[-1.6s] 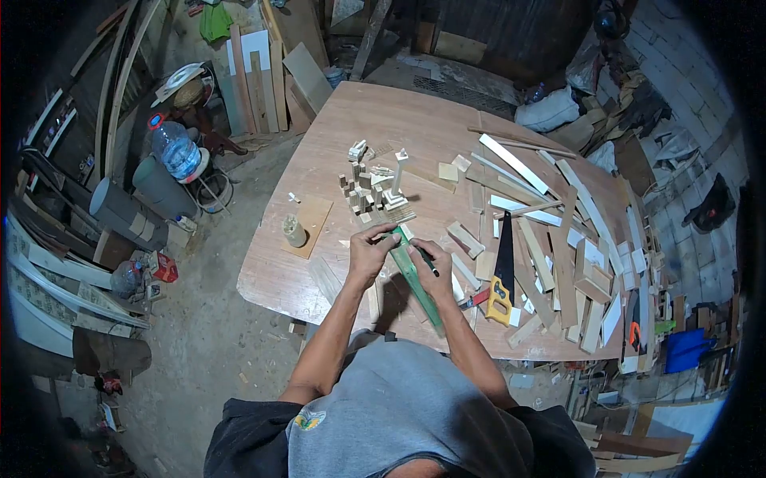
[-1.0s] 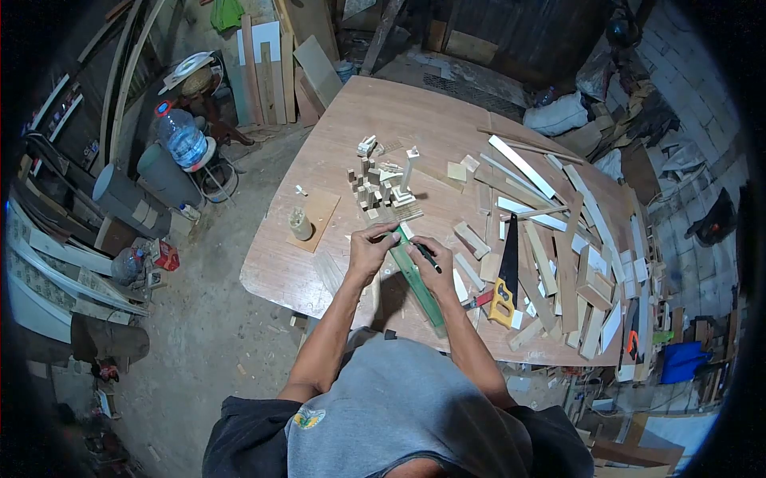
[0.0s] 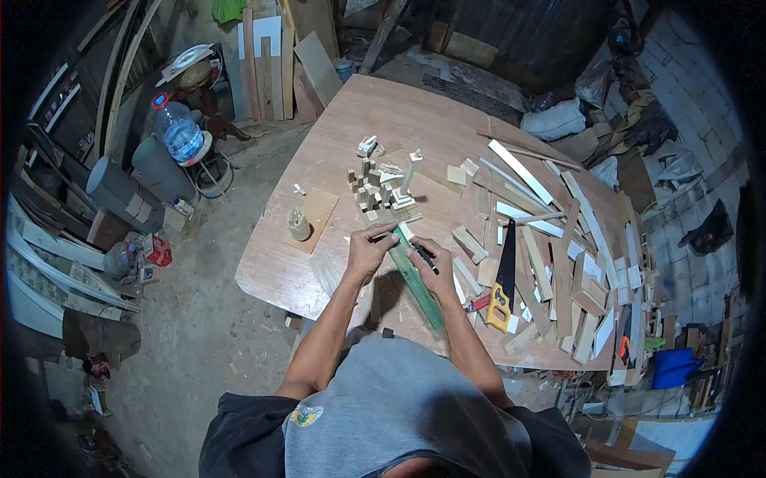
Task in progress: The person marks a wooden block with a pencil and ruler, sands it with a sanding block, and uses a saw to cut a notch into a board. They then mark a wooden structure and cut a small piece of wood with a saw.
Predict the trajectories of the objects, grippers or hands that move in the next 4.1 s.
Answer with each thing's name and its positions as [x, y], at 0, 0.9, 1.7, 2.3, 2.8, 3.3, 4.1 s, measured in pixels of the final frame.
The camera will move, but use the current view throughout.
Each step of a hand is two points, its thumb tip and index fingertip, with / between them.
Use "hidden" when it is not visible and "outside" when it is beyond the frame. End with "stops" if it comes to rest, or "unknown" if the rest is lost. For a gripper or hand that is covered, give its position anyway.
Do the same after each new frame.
green ruler: [416, 280] [414, 277] [414, 282] [412, 286] [410, 287] [407, 285] [418, 297]
black pencil: [426, 259] [424, 254] [426, 246] [428, 249] [423, 242] [438, 261] [432, 300]
small pale wooden block: [406, 231] [403, 229] [401, 232] [401, 234] [400, 236] [398, 235] [403, 253]
left hand: [397, 238]/[397, 225] [394, 234]/[395, 223] [395, 238]/[395, 227] [395, 240]/[395, 230] [393, 244]/[395, 233] [389, 241]/[390, 231] [398, 251]/[401, 245]
right hand: [409, 252]/[411, 241] [407, 248]/[409, 240] [411, 240]/[409, 231] [414, 246]/[411, 237] [410, 240]/[408, 236] [417, 261]/[416, 257] [419, 297]/[422, 287]

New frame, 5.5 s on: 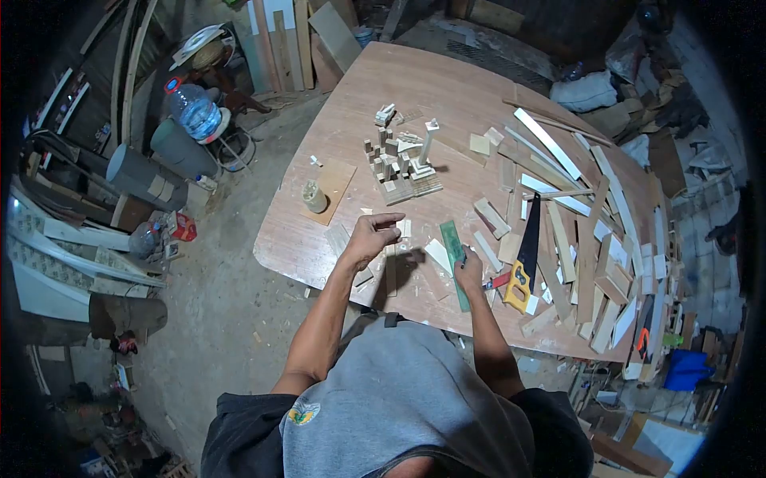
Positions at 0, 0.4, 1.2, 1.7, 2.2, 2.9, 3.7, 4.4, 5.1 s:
green ruler: [456, 264] [448, 248] stops
black pencil: [463, 258] [457, 235] [423, 195] [421, 197] [426, 193] [436, 184] [418, 192] stops
small pale wooden block: [403, 227] [420, 220] [412, 188] stops
left hand: [397, 232]/[402, 217] [417, 224]/[414, 212] [412, 199]/[410, 188] [409, 203]/[407, 186] stops
right hand: [458, 261]/[461, 245] [445, 229]/[443, 223] [419, 189]/[419, 187] [417, 191]/[417, 182] [418, 187]/[423, 175] [427, 182]/[434, 170] [416, 187]/[411, 180] stops

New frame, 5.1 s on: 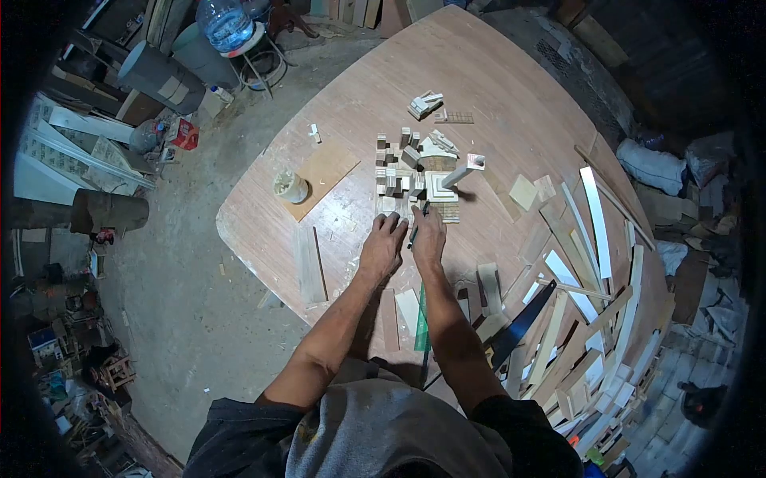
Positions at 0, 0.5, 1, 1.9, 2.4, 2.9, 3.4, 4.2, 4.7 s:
black pencil: [416, 227] [417, 227] [431, 234] [434, 233] [419, 229] [422, 228] [437, 258] [392, 257] [392, 257]
small pale wooden block: [408, 217] [409, 216] [413, 219] [414, 219] [410, 219] [412, 215] [414, 239] [282, 292] [224, 311]
left hand: [397, 242]/[406, 220] [398, 242]/[407, 212] [398, 243]/[407, 212] [401, 239]/[408, 213] [402, 239]/[407, 213] [402, 242]/[406, 218] [399, 245]/[397, 235] [282, 299]/[285, 285] [224, 314]/[227, 305]
right hand: [418, 220]/[415, 206] [419, 220]/[416, 207] [431, 217]/[432, 206] [427, 222]/[428, 213] [419, 218]/[420, 207] [421, 219]/[423, 207] [419, 246]/[424, 241] [399, 329]/[408, 309] [418, 375]/[427, 373]

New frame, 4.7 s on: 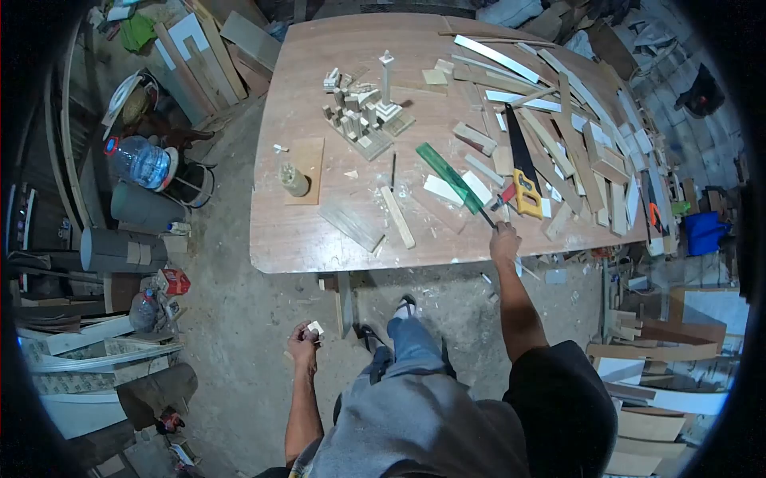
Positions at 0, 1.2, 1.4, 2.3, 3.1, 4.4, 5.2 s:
small pale wooden block: [314, 329] [274, 269] [284, 279] [304, 239] [291, 262] [277, 272] [275, 274]
yellow-handled hand saw: [522, 167] [525, 164] [525, 157] [324, 343] [267, 283] [251, 281] [248, 284]
thin dark hacksaw blade: [479, 208] [459, 222] stops
left hand: [316, 331]/[312, 321] [274, 274]/[275, 264] [284, 280]/[286, 271] [295, 243]/[303, 240] [283, 261]/[290, 262] [272, 265]/[278, 268] [268, 268]/[274, 270]
right hand: [495, 232]/[499, 225] [519, 202]/[532, 186] [523, 194]/[535, 182] [282, 359]/[293, 360] [218, 288]/[230, 295] [202, 278]/[213, 286] [201, 280]/[211, 287]

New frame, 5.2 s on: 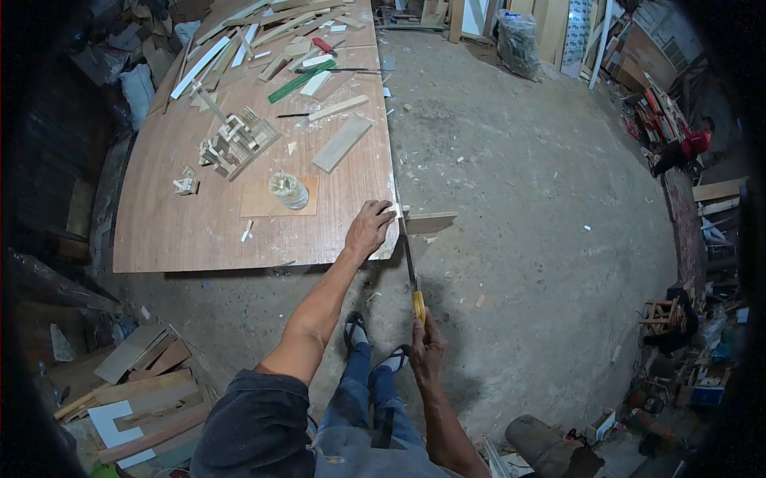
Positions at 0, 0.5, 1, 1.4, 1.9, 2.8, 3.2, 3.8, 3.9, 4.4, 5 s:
yellow-handled hand saw: [412, 271] [411, 272] [409, 273] [410, 278] [411, 283] [408, 265] [410, 273] [409, 268] [410, 274] [424, 300] [405, 239]
right hand: [418, 323]/[425, 308] [419, 324]/[426, 310] [418, 327]/[425, 312] [418, 334]/[425, 319] [420, 337]/[427, 322] [420, 321]/[427, 306] [420, 324]/[427, 310] [419, 323]/[426, 310] [421, 325]/[428, 311] [435, 352]/[441, 337] [419, 288]/[425, 276]

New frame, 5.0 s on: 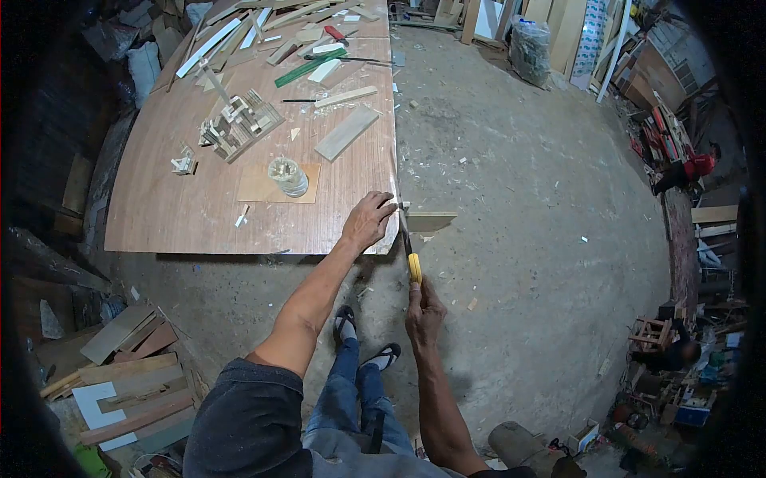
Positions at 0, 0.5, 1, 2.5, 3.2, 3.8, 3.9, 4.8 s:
yellow-handled hand saw: [406, 235] [405, 247] [433, 319] [405, 280] [405, 258] [403, 266] stops
right hand: [416, 286]/[423, 274] [414, 296]/[419, 284] [437, 379]/[443, 367] [408, 335]/[416, 321] [410, 312]/[415, 301] stops

